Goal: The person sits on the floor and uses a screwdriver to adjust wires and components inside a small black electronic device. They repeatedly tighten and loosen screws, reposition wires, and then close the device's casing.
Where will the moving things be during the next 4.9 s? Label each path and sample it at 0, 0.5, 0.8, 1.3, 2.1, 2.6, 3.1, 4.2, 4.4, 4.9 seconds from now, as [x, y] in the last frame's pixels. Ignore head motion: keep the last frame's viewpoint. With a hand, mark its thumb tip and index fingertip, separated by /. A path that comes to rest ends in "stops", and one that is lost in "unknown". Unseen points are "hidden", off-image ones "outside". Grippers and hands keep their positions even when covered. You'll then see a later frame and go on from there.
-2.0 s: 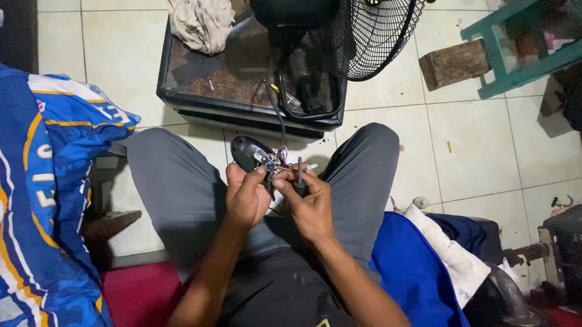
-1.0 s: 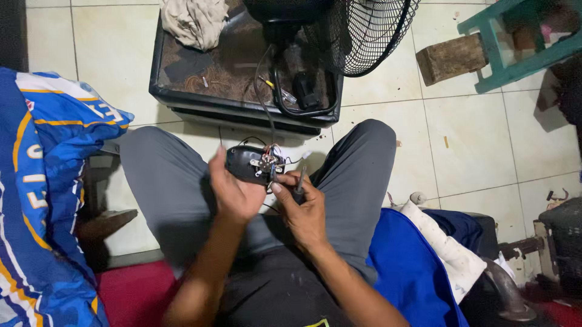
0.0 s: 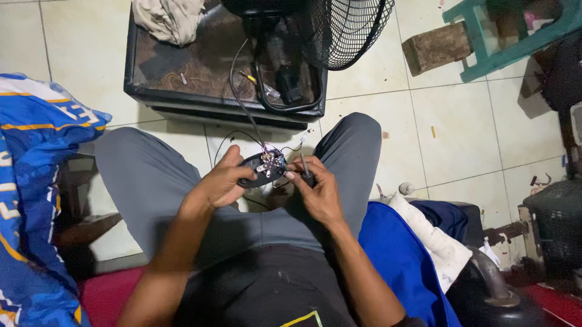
black oval switch housing with wires: [262, 169] [272, 169] [273, 167] [275, 167] [280, 167] [282, 167] [273, 165] [267, 170] stops
black-handled screwdriver: [306, 174] [298, 174] [296, 174] [297, 173] [294, 176] [295, 173] [309, 177] [309, 181] [297, 189] [312, 175]
left hand: [253, 172]/[243, 161] [277, 178]/[262, 178] [281, 175]/[268, 177] [282, 175]/[267, 179] [285, 175]/[270, 177] [288, 176]/[278, 174] [283, 169]/[267, 172] [270, 178]/[255, 179] [271, 176]/[253, 179] [269, 176]/[252, 172]
right hand: [288, 177]/[288, 168] [294, 177]/[294, 163] [296, 178]/[294, 162] [296, 178]/[298, 164] [295, 183]/[298, 165] [295, 182]/[298, 166] [295, 176]/[295, 165] [287, 184]/[291, 170] [282, 187]/[284, 175] [285, 177]/[285, 174]

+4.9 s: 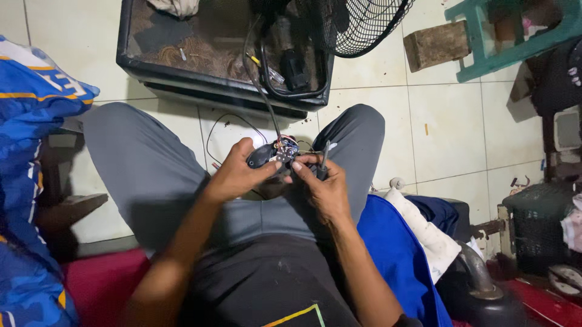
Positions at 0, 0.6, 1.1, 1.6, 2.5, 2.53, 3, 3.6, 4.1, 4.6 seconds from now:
black oval switch housing with wires: [273, 155] [271, 141] [272, 137] [270, 126] [277, 125] [277, 125] [276, 126] [272, 129] [273, 132] [268, 129]
black-handled screwdriver: [324, 165] [320, 157] [325, 155] [324, 155] [318, 172] [318, 172] [314, 171] [306, 166] stops
left hand: [278, 164]/[261, 158] [272, 155]/[251, 124] [285, 160]/[284, 137] [279, 146]/[267, 123] [284, 146]/[272, 119] [284, 146]/[271, 119] [285, 146]/[272, 120] [268, 135]/[261, 137] [272, 142]/[272, 131] [264, 140]/[264, 134]
right hand: [296, 166]/[296, 163] [290, 161]/[293, 161] [292, 157]/[288, 155] [296, 155]/[286, 148] [322, 185]/[322, 166] [321, 185]/[321, 165] [316, 190]/[314, 168] [308, 181]/[309, 167] [311, 181]/[312, 164] [308, 180]/[331, 179]

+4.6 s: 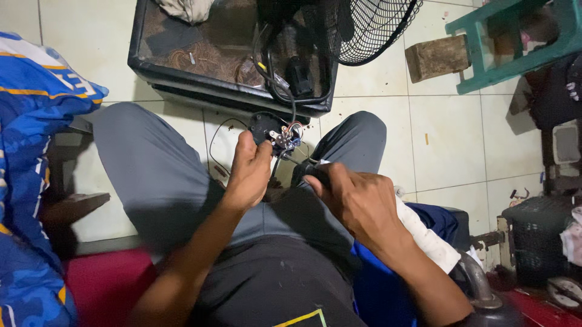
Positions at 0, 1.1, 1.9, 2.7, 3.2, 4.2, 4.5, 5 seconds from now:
black oval switch housing with wires: [274, 134] [275, 148] [279, 152] [284, 151] [284, 148] [285, 151] [278, 151] [277, 150]
left hand: [269, 144]/[269, 139] [270, 152]/[268, 132] [273, 159]/[272, 133] [278, 156]/[265, 132] [278, 156]/[263, 134] [279, 157]/[263, 133] [273, 155]/[268, 130] [272, 154]/[259, 131]
right hand: [314, 182]/[335, 182] [325, 191]/[312, 165] [316, 186]/[317, 169] [333, 187]/[320, 171] [329, 188]/[319, 169] [313, 175]/[318, 175] [318, 188]/[309, 173] [311, 187]/[307, 173]

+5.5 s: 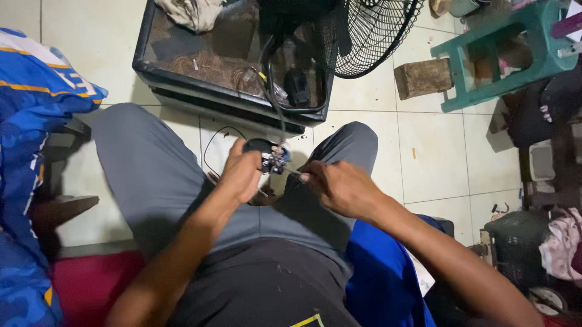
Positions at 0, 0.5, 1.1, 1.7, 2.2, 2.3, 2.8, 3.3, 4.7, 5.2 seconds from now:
black oval switch housing with wires: [266, 155] [264, 159] [262, 157] [258, 159] [244, 152] [247, 151] [252, 153] [249, 155] [254, 160] [258, 154]
black-handled screwdriver: [306, 177] [310, 168] [300, 161] [291, 163] [318, 90] [319, 93] [320, 106] [295, 173] [296, 175] [299, 170]
black plastic casing cover: [297, 87] [297, 87] [297, 87] [297, 87] [304, 88] [305, 90] [309, 99] [265, 151] [267, 158] [274, 161]
left hand: [262, 160]/[260, 138] [260, 160]/[267, 147] [268, 151]/[261, 144] [269, 157]/[269, 153] [250, 142]/[254, 144] [255, 142]/[262, 144] [257, 139]/[258, 139] [215, 126]/[262, 132] [224, 131]/[261, 136] [285, 147]/[277, 155]
right hand: [309, 181]/[313, 174] [293, 175]/[292, 157] [277, 167]/[283, 154] [271, 168]/[269, 153] [296, 103]/[321, 79] [296, 104]/[321, 81] [299, 111]/[319, 91] [268, 180]/[284, 142] [270, 184]/[281, 147] [273, 184]/[284, 145]

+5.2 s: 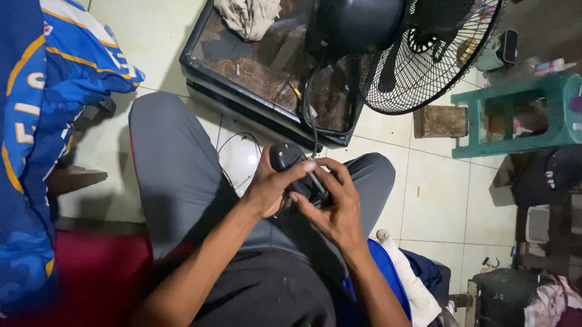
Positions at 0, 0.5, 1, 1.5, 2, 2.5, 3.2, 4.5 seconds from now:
black oval switch housing with wires: [284, 165] [281, 162] [275, 155] [276, 154] [276, 154] [275, 153] [281, 147] [282, 150]
black-handled screwdriver: [321, 189] [328, 189] [327, 180] [314, 183] [314, 183] [313, 184] [327, 176] [326, 173]
black plastic casing cover: [301, 176] [292, 167] [285, 162] [290, 162] [291, 161] [291, 160] [298, 158] [294, 155]
left hand: [312, 164]/[300, 169] [286, 147]/[289, 149] [280, 140]/[280, 140] [277, 141]/[281, 143] [277, 137]/[283, 144] [278, 137]/[278, 138] [291, 141]/[279, 133] [271, 130]/[265, 131]
right hand: [294, 198]/[312, 162] [303, 195]/[311, 163] [292, 190]/[317, 156] [280, 185]/[304, 160] [279, 186]/[303, 159] [278, 183]/[304, 157] [309, 169]/[304, 156] [299, 177]/[310, 144]

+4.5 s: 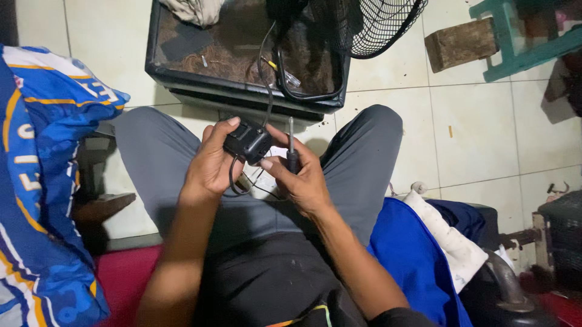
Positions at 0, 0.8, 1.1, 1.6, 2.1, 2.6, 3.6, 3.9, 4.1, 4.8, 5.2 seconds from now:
black oval switch housing with wires: [245, 140] [247, 138] [254, 136] [246, 132] [250, 141] [240, 143] [262, 150] [263, 150] stops
black-handled screwdriver: [292, 153] [292, 156] [296, 157] [296, 156] [309, 166] [312, 165] [273, 154] [261, 157] [257, 164] [278, 164] [286, 156]
black plastic casing cover: [249, 143] [251, 142] [259, 139] [259, 137] [265, 149] [252, 151] [276, 164] [274, 167] hidden hidden hidden
left hand: [231, 122]/[229, 124] [234, 114]/[258, 124] [234, 118]/[234, 123] [239, 116]/[232, 118] [256, 130]/[244, 128] [236, 132]/[227, 127] [273, 152]/[265, 142] [281, 156]/[278, 149] [281, 156]/[274, 158] [283, 155]/[276, 156] [283, 154]/[269, 147]
right hand: [262, 164]/[268, 126] [254, 171]/[270, 128] [250, 165]/[278, 123] [252, 165]/[283, 119] [264, 174]/[283, 135] [285, 170]/[285, 146] [290, 175]/[277, 151] [282, 184]/[259, 151] [277, 197]/[267, 169] [283, 180]/[317, 177] [293, 171]/[326, 164]

